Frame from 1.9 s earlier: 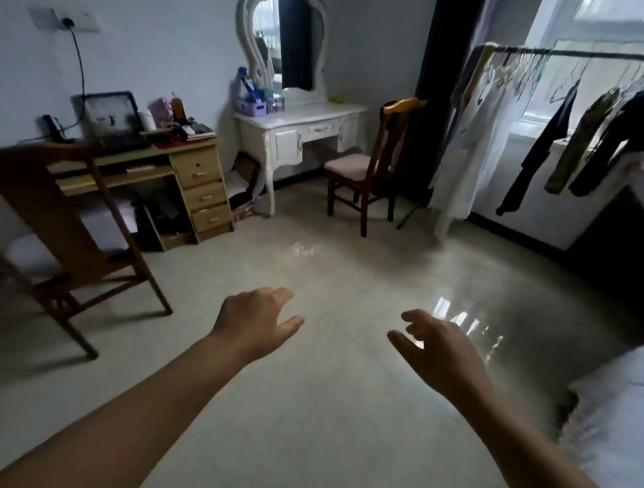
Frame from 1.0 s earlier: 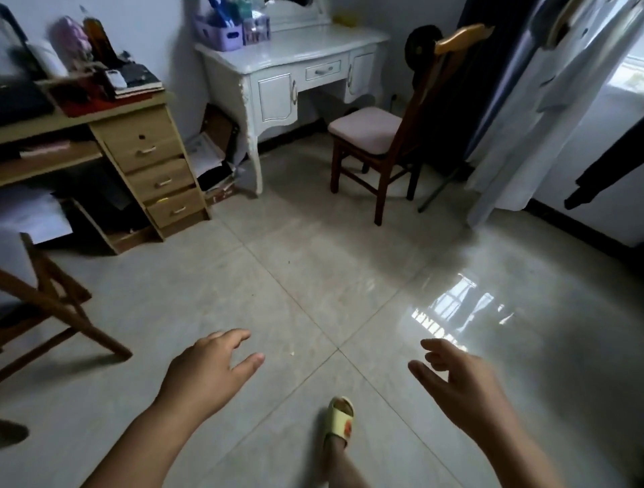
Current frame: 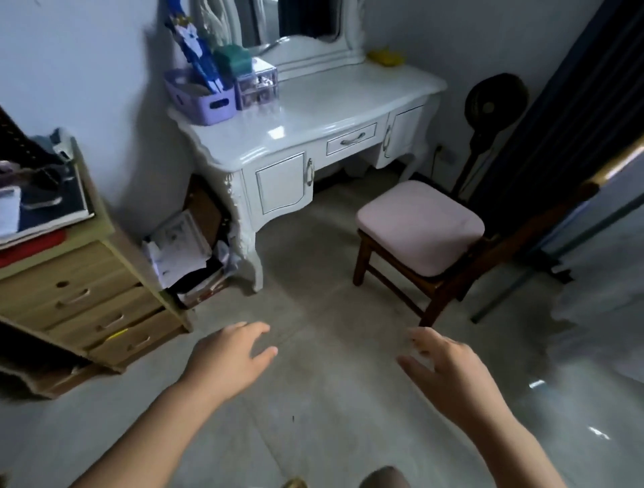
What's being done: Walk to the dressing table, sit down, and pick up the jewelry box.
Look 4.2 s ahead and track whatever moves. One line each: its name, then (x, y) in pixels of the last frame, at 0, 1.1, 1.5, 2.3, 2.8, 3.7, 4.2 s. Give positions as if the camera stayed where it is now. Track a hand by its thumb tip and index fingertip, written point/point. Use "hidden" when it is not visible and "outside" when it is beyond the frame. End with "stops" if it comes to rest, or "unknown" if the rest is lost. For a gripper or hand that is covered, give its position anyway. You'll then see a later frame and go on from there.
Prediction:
left hand: (278, 341)/(272, 320) (299, 108)/(295, 107) (286, 93)/(281, 93) (328, 83)/(315, 97) (329, 106)/(319, 107) (334, 98)/(322, 101) (255, 56)/(232, 50)
right hand: (394, 358)/(403, 332) (342, 108)/(346, 104) (326, 94)/(328, 91) (340, 83)/(332, 81) (352, 97)/(346, 98) (344, 93)/(337, 88) (284, 65)/(274, 62)

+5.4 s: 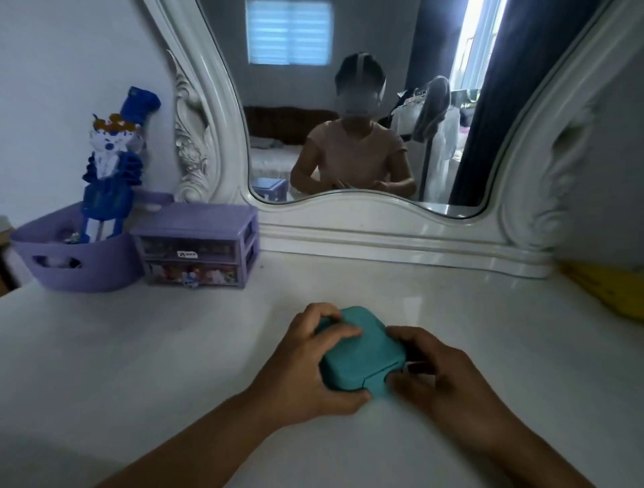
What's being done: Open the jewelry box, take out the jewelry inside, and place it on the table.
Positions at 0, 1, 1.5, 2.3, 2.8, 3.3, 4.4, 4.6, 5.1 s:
teal jewelry box: (359, 350) (359, 365) (374, 377) (385, 355) (376, 360) (372, 340) (364, 347) (358, 357) (360, 387)
left hand: (371, 400)/(365, 332) (306, 321)/(316, 316) (316, 352)/(351, 327) (349, 391)/(339, 397) (357, 399)/(362, 309) (381, 363)/(353, 302) (359, 370)/(347, 307) (348, 388)/(351, 317) (334, 416)/(362, 340)
right hand: (386, 372)/(379, 330) (401, 355)/(396, 331) (373, 437)/(381, 329) (374, 405)/(410, 305) (381, 407)/(394, 318) (384, 378)/(412, 362) (419, 354)/(426, 364) (413, 360)/(420, 368) (412, 357)/(416, 363)

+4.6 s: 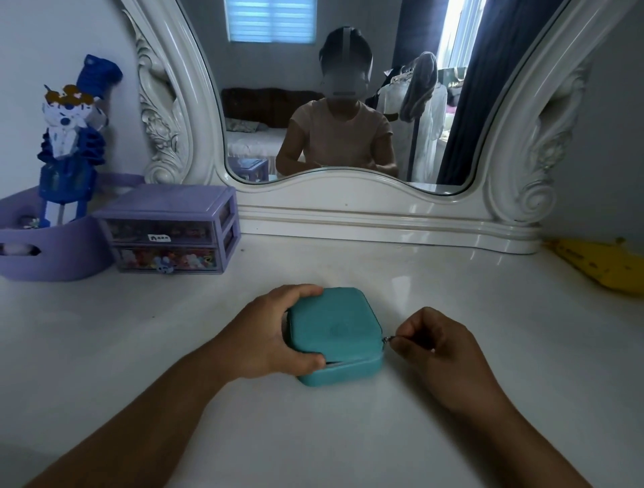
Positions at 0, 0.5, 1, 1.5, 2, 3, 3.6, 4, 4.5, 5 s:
teal jewelry box: (335, 333) (337, 363) (350, 374) (355, 348) (351, 354) (316, 345) stops
silver chain necklace: hidden hidden hidden (324, 307) (324, 307) (297, 288) (305, 277) (304, 280) (305, 273) (296, 245)
left hand: (323, 365)/(328, 293) (308, 393)/(339, 316) (321, 355)/(342, 311) (312, 261)/(297, 323) (310, 259)/(304, 318) (303, 283)/(291, 288) (314, 274)/(299, 274) (312, 276)/(302, 269) (303, 269)/(302, 271) (298, 210)/(304, 220)
right hand: (392, 335)/(399, 342) (391, 331)/(395, 337) (406, 315)/(391, 311) (374, 349)/(376, 306) (372, 372)/(364, 311) (343, 359)/(340, 314) (349, 309)/(340, 298) (350, 314)/(343, 297) (355, 315)/(338, 292) (357, 316)/(338, 293)

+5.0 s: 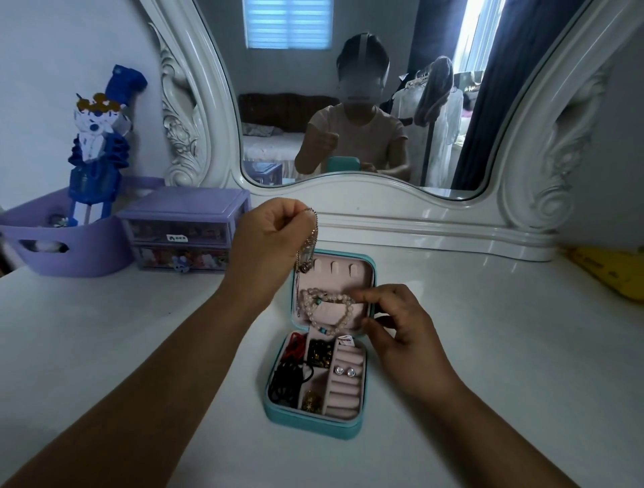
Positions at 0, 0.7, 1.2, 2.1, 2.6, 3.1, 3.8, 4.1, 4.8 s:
silver chain necklace: (307, 247) (424, 322) (436, 365) (425, 362) (425, 369) stops
white beaded necklace: (327, 310) (327, 310) (327, 310) (337, 312) (342, 313) (362, 268) (413, 301) (439, 301) (510, 332)
left hand: (310, 214)/(316, 223) (434, 277)/(435, 267) (429, 341)/(437, 328) (378, 316)/(380, 312) (336, 300)/(339, 296) (362, 233)/(373, 228) (363, 264)/(371, 271) (404, 302)/(405, 310) (483, 364)/(480, 362)
right hand: (365, 318)/(347, 295) (459, 281)/(414, 286) (434, 343)/(433, 351) (428, 328)/(432, 331) (389, 329)/(391, 321) (378, 315)/(384, 288) (444, 264)/(437, 294) (476, 250)/(468, 262) (505, 316)/(501, 264)

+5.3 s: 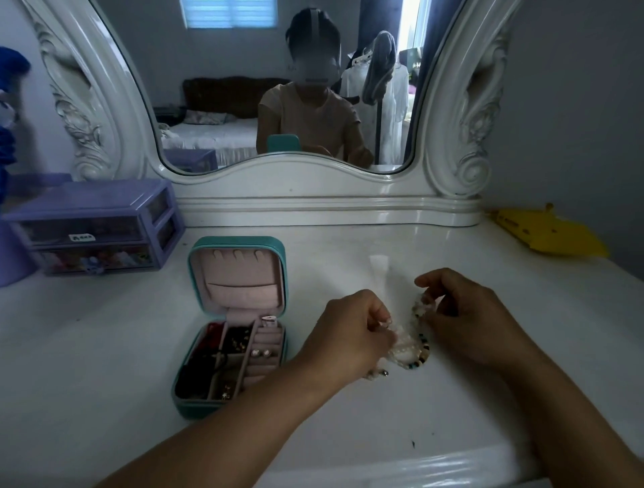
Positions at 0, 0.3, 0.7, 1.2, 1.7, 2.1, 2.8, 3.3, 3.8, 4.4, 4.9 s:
silver chain necklace: (376, 370) (376, 370) (363, 346) (350, 341) (322, 331) stops
white beaded necklace: (410, 337) (403, 338) (386, 342) (399, 332) (403, 318) stops
silver stud earring: (255, 353) (255, 353) (255, 353) (255, 353) (255, 353) (250, 352) (260, 350) (329, 384) (329, 386) stops
silver stud earring: (267, 353) (267, 353) (267, 353) (267, 353) (267, 353) (260, 352) (279, 342) (345, 374) (353, 381) hidden hidden
left hand: (396, 331)/(389, 319) (379, 314)/(386, 304) (337, 338)/(367, 311) (352, 323)/(358, 301) (225, 335)/(232, 329) (251, 356)/(257, 336) (264, 357)/(263, 350) (338, 392)/(333, 389) (342, 385)/(346, 369) (212, 332)/(222, 327) (243, 363)/(249, 339)
right hand: (426, 312)/(414, 284) (427, 308)/(419, 294) (390, 339)/(378, 334) (425, 322)/(397, 288) (285, 350)/(275, 342) (255, 358)/(250, 348) (282, 351)/(281, 350) (351, 384)/(350, 387) (356, 379)/(340, 357) (275, 350)/(274, 334) (257, 352)/(251, 343)

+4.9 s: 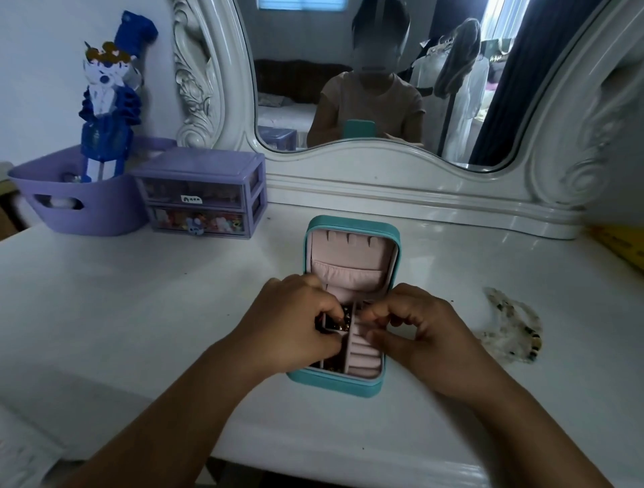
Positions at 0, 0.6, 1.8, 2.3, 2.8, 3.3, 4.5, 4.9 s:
black and gold bead bracelet: (338, 320) (364, 294) (559, 422) stops
thin gold jewelry piece: (333, 362) (333, 362) (333, 362) (333, 362) hidden hidden (339, 303) (379, 302)
left hand: (348, 340)/(349, 319) (363, 295)/(370, 300) (527, 393)/(532, 368) (370, 310)/(380, 310) (347, 350)/(354, 339) (344, 345)/(346, 348) (348, 300)/(351, 291) (345, 283)/(342, 259)
right hand: (365, 332)/(358, 323) (369, 320)/(368, 278) (536, 391)/(538, 390) (456, 362)/(466, 372) (365, 358)/(363, 354) (365, 355)/(360, 348) (328, 312)/(322, 287) (384, 288)/(378, 300)

